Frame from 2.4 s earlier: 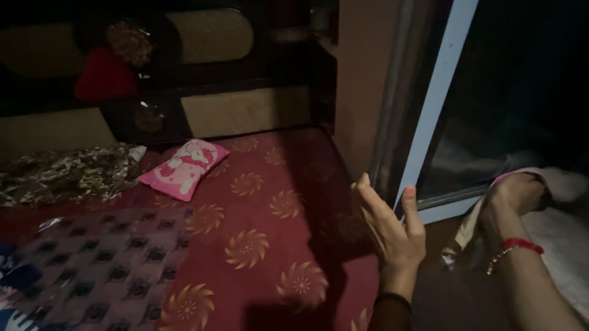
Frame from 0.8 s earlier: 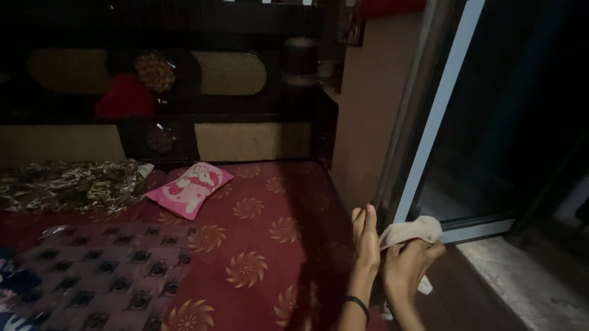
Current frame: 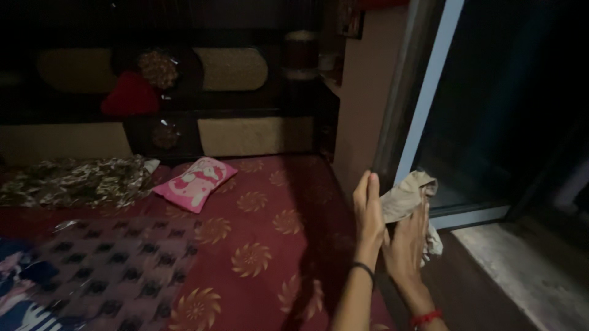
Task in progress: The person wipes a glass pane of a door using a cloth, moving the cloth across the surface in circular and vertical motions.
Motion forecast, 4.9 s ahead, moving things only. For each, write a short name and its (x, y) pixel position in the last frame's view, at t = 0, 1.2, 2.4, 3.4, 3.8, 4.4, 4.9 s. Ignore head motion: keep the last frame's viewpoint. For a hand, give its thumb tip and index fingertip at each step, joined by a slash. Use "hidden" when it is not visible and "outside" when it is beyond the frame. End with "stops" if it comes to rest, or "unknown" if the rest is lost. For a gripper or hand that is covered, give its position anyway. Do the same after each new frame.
beige cleaning cloth: (412, 204) (446, 112) (465, 68) (472, 50) (477, 28) (480, 14) outside
left hand: (371, 180)/(370, 174) (366, 170)/(368, 184) (397, 86)/(399, 80) (411, 33)/(415, 31) (409, 34)/(407, 28) (408, 38)/(405, 34) (408, 39)/(409, 35)
right hand: (382, 223)/(403, 193) (389, 109)/(446, 97) (412, 61)/(474, 28) (418, 36)/(471, 16) (417, 27)/outside (430, 7)/outside outside

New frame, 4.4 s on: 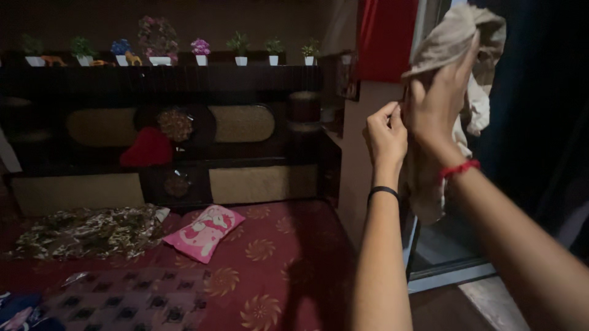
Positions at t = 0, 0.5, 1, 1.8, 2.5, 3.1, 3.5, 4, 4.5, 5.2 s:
beige cleaning cloth: (457, 87) (458, 74) (464, 72) (463, 39) (455, 46) (464, 53) (463, 57) (454, 72) outside outside
left hand: (396, 106)/(393, 102) (396, 107)/(397, 104) (398, 93)/(398, 102) (401, 66)/(395, 57) (395, 55)/(396, 40) (404, 60)/(404, 44) (406, 64)/(403, 47) (405, 53)/(405, 46) outside outside
right hand: (412, 81)/(470, 43) (414, 55)/(474, 17) (410, 47)/(465, 20) (417, 9)/outside (410, 62)/(441, 37) (416, 51)/(474, 5) (425, 30)/outside (414, 49)/(477, 9) outside outside

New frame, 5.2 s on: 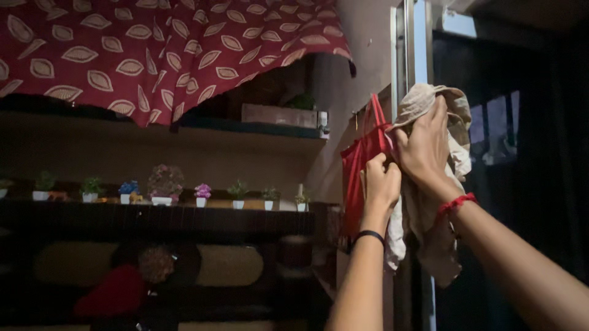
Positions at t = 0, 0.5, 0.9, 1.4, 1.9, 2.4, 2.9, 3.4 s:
beige cleaning cloth: (434, 161) (423, 110) (427, 92) (435, 74) (428, 86) (438, 89) (462, 96) (471, 105)
left hand: (392, 164)/(391, 165) (385, 96)/(383, 88) (391, 76)/(388, 70) (394, 68)/(390, 54) (389, 41)/(394, 35) (416, 39)/(414, 34) (451, 32)/(447, 25) (467, 51)/(470, 29)
right hand: (396, 131)/(438, 99) (390, 78)/(432, 44) (392, 62)/(425, 26) (397, 33)/(404, 20) (412, 42)/(410, 33) (421, 45)/(427, 38) (441, 40)/(451, 28) (460, 59)/(473, 43)

